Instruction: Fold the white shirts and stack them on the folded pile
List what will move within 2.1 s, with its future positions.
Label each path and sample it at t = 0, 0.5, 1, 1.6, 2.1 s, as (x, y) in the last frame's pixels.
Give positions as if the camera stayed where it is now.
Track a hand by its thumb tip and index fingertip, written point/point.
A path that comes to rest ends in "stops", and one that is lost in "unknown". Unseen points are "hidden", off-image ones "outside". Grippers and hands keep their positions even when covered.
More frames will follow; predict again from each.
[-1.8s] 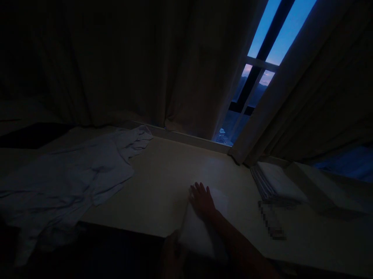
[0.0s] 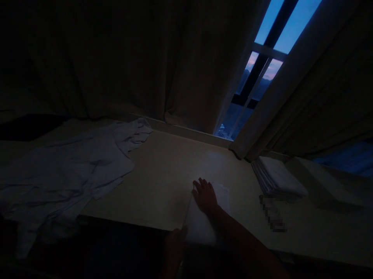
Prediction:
left hand: (189, 225)/(185, 240) (194, 222)/(194, 210) (201, 222)/(202, 206) (208, 196)/(207, 184) (189, 231)/(184, 226)
right hand: (194, 190)/(195, 181) (197, 223)/(197, 206) (219, 226)/(222, 208) (214, 193)/(216, 183) (233, 234)/(235, 230)

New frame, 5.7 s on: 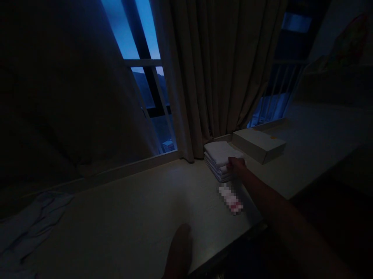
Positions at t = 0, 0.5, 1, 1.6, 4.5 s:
left hand: (192, 237)/(191, 227) (190, 245)/(191, 232) (190, 244)/(191, 231) (190, 244)/(191, 231) (115, 277)/(122, 261)

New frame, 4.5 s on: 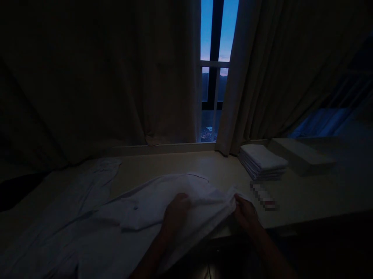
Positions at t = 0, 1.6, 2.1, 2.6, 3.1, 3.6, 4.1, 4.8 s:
white collared shirt: (152, 225) (194, 226) (199, 218) (205, 217) (212, 214) (206, 214) (203, 212) (206, 216)
right hand: (233, 196)/(231, 196) (209, 213)/(204, 205) (237, 180)/(237, 182) (232, 180)/(233, 178) (227, 185)/(230, 183) (226, 179)/(224, 178) (219, 179)/(216, 175) (205, 188)/(206, 180)

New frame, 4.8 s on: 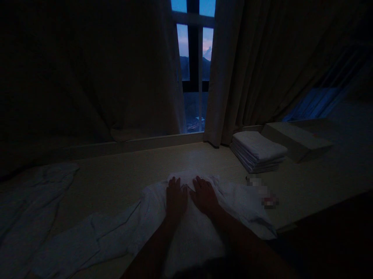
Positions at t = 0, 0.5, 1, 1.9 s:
white collared shirt: (194, 229) (187, 225) (185, 226) (189, 226)
left hand: (184, 188)/(179, 180) (173, 176)/(171, 174) (167, 176)/(166, 171) (174, 173)/(168, 172)
right hand: (192, 192)/(193, 181) (191, 192)/(193, 183) (191, 193)/(192, 184) (195, 180)/(195, 179)

